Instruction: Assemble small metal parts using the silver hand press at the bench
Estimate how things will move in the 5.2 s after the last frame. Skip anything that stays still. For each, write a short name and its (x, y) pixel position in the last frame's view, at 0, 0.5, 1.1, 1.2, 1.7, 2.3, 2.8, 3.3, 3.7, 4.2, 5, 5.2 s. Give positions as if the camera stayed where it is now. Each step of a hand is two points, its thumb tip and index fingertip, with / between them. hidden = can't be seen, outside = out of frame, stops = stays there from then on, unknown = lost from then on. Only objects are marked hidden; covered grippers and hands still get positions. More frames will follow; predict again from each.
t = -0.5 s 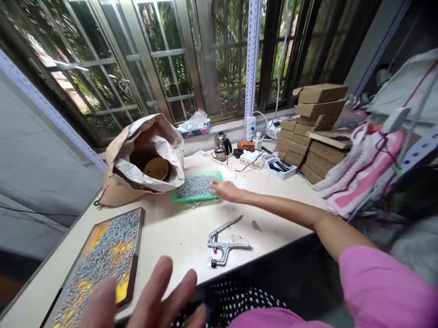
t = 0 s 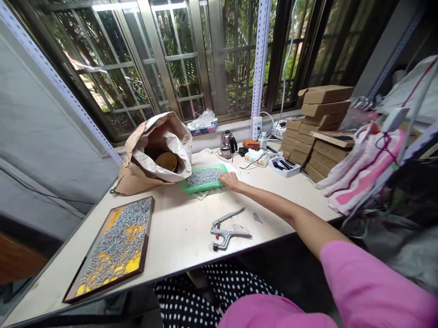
green plastic basket of metal parts: (204, 178) (211, 176) stops
silver hand press pliers: (224, 231) (224, 231) (224, 231) (224, 231) (224, 231) (226, 234) (226, 233) (223, 238) (214, 245) stops
small metal pin: hidden hidden hidden hidden hidden (194, 229) (218, 234) (218, 236) (209, 243) stops
right hand: (224, 183)/(223, 184) (226, 181)/(225, 184) (229, 198)/(227, 189) (232, 210)/(230, 204) (235, 228)/(232, 230) (235, 233)/(233, 233) (237, 216)/(233, 211) (234, 211)/(233, 213) (226, 214)/(225, 218) (221, 214)/(221, 218) (228, 241)/(226, 222) (227, 240)/(228, 227)

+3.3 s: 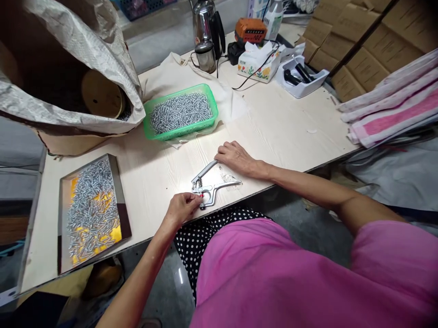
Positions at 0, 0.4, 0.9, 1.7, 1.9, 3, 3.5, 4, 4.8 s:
silver hand press pliers: (208, 185) (198, 194) (195, 193) (197, 194) (198, 195) (190, 186) (191, 187) (186, 193) (185, 195)
small metal pin: (201, 195) (190, 206) (187, 207) (189, 207) (189, 205) hidden hidden hidden hidden
left hand: (205, 199)/(200, 205) (197, 208)/(191, 216) (198, 209)/(190, 216) (195, 209)/(190, 218) (191, 205)/(189, 212) (214, 199)/(212, 183) (224, 204)/(216, 189) (124, 231)/(129, 223) (102, 205)/(109, 209)
right hand: (218, 159)/(217, 161) (208, 166)/(208, 169) (201, 166)/(203, 169) (213, 196)/(208, 175) (212, 194)/(211, 180) (203, 172)/(202, 168) (182, 199)/(183, 200) (175, 206)/(179, 206) (193, 177)/(194, 176)

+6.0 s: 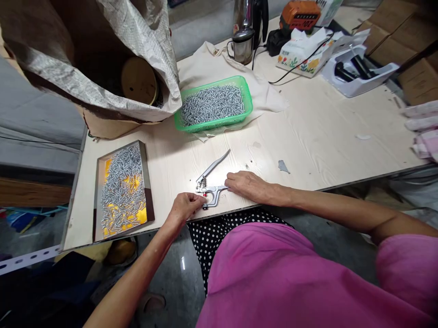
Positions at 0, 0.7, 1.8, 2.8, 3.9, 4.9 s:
silver hand press pliers: (212, 184) (212, 185) (224, 177) (210, 186) (213, 183) (213, 184)
left hand: (209, 199)/(203, 206) (210, 199)/(203, 208) (230, 178)/(226, 179) (193, 214)/(196, 208) (193, 194)/(194, 197) (210, 198)/(205, 205)
right hand: (229, 186)/(230, 190) (228, 191)/(217, 167) (232, 175)/(234, 177) (199, 204)/(203, 202) (226, 188)/(228, 189) (225, 191)/(217, 175)

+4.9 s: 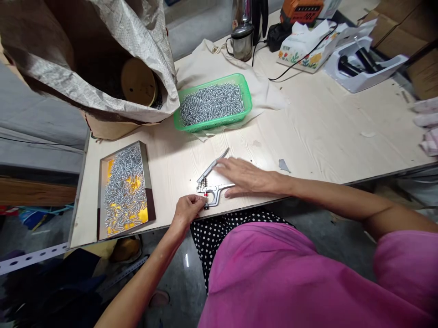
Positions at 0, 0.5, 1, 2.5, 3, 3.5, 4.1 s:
silver hand press pliers: (213, 184) (212, 184) (222, 177) (207, 186) (206, 188) (208, 185) (213, 182)
small metal pin: hidden hidden hidden hidden hidden (157, 184) (204, 194)
left hand: (209, 198)/(205, 205) (208, 198)/(204, 206) (229, 187)/(227, 167) (197, 217)/(202, 210) (131, 186)/(135, 190) (155, 185)/(157, 184) (210, 196)/(204, 202)
right hand: (224, 191)/(216, 175) (231, 185)/(217, 165) (235, 189)/(225, 166) (192, 198)/(195, 199) (205, 120)/(204, 114) (224, 191)/(223, 189) (225, 185)/(228, 187)

